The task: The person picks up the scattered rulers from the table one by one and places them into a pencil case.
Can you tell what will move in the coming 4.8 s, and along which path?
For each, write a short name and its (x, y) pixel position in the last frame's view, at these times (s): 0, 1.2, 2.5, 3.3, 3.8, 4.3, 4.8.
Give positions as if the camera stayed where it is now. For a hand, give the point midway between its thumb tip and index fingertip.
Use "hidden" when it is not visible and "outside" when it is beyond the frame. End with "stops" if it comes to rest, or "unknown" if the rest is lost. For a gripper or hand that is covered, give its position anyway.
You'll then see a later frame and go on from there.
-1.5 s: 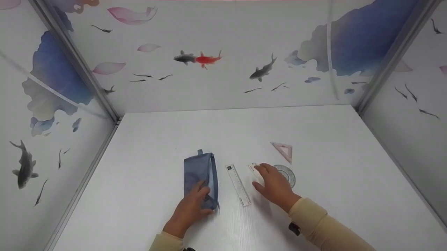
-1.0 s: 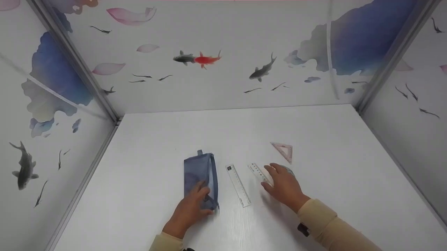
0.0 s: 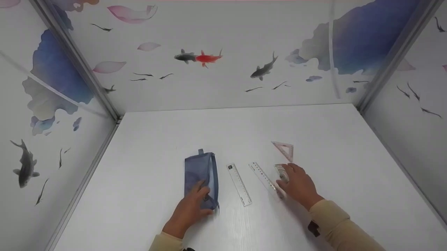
right hand: (283, 173) (290, 171) (289, 171) (291, 172) (294, 174) (294, 173) (293, 169)

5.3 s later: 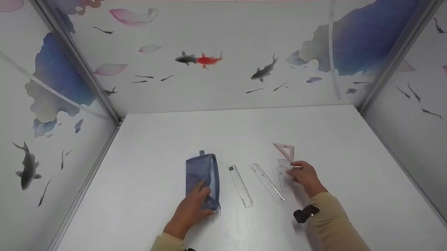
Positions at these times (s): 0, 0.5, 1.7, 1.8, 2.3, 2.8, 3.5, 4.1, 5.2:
clear plastic protractor: (284, 173) (278, 171) (257, 171) (254, 172) (245, 174) (239, 174) (230, 175) (223, 176) (216, 177)
right hand: (291, 168) (284, 167) (263, 167) (261, 168) (252, 170) (245, 170) (236, 170) (229, 171) (222, 177)

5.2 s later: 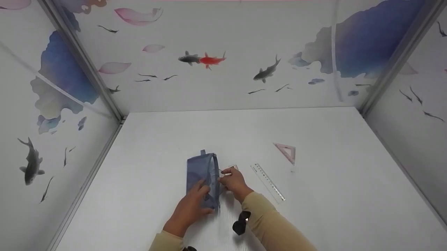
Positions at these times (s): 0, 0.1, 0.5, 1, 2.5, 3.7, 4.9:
right hand: (223, 177) (223, 177) (222, 178) (219, 178) (230, 171) (249, 160) (267, 158)

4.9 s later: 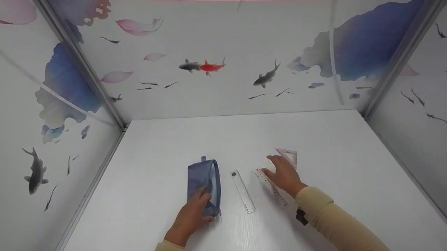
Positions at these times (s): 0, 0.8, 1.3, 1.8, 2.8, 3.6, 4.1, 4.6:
right hand: (268, 164) (285, 157) (294, 153) (297, 153) (293, 154) stops

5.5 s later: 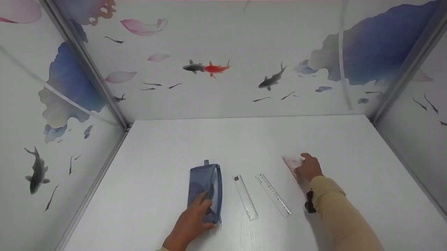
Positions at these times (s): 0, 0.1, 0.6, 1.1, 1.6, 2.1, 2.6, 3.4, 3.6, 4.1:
pink triangle ruler: (293, 165) (293, 165) (293, 166) (294, 167) (294, 168) (294, 169) (291, 171) (284, 173) (281, 174) (273, 176)
right hand: (301, 163) (302, 163) (302, 165) (302, 165) (300, 166) (300, 166) (297, 167) (290, 169) (287, 169) (279, 171)

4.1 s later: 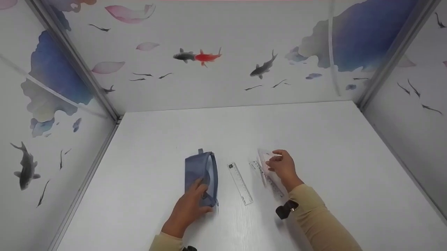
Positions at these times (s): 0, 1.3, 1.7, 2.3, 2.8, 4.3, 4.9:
pink triangle ruler: (266, 162) (241, 166) (237, 167) (230, 168) (223, 172) (212, 175) hidden
right hand: (272, 157) (248, 160) (242, 162) (235, 162) (229, 165) (218, 173) (217, 174)

